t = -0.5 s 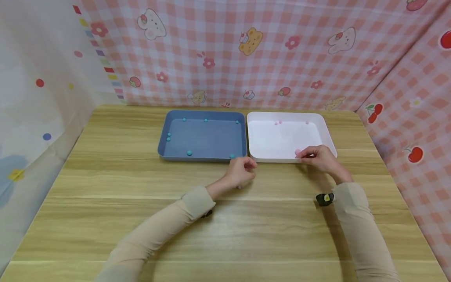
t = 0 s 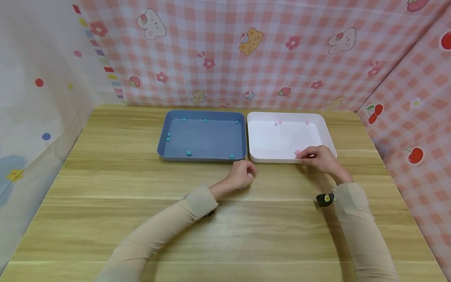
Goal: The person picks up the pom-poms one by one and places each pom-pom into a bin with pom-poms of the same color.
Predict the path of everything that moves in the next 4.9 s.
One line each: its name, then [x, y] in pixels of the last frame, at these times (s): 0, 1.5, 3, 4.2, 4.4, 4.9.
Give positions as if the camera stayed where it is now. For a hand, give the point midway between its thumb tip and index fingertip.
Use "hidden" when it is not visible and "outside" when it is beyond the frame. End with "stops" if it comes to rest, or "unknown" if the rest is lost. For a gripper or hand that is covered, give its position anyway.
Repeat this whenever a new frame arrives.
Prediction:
large pink pom-pom: [250, 175] [273, 141] hidden hidden hidden hidden
left hand: [250, 174] [273, 139] [265, 132] [239, 173] [238, 178] [238, 183]

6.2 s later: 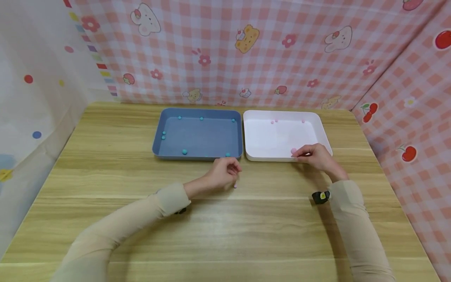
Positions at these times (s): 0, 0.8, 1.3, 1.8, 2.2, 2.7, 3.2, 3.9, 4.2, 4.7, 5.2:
left hand: [236, 172] [253, 138] [263, 128] [263, 124] [260, 127] [253, 141] [247, 158] [240, 178] [238, 182] [236, 183] [239, 176]

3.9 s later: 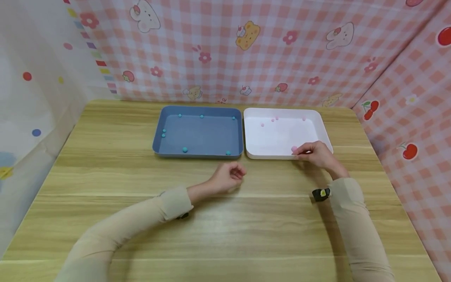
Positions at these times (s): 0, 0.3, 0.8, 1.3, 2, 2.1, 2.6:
left hand: [241, 176] [238, 180] [236, 181] [239, 174] [259, 144] [261, 140] unknown

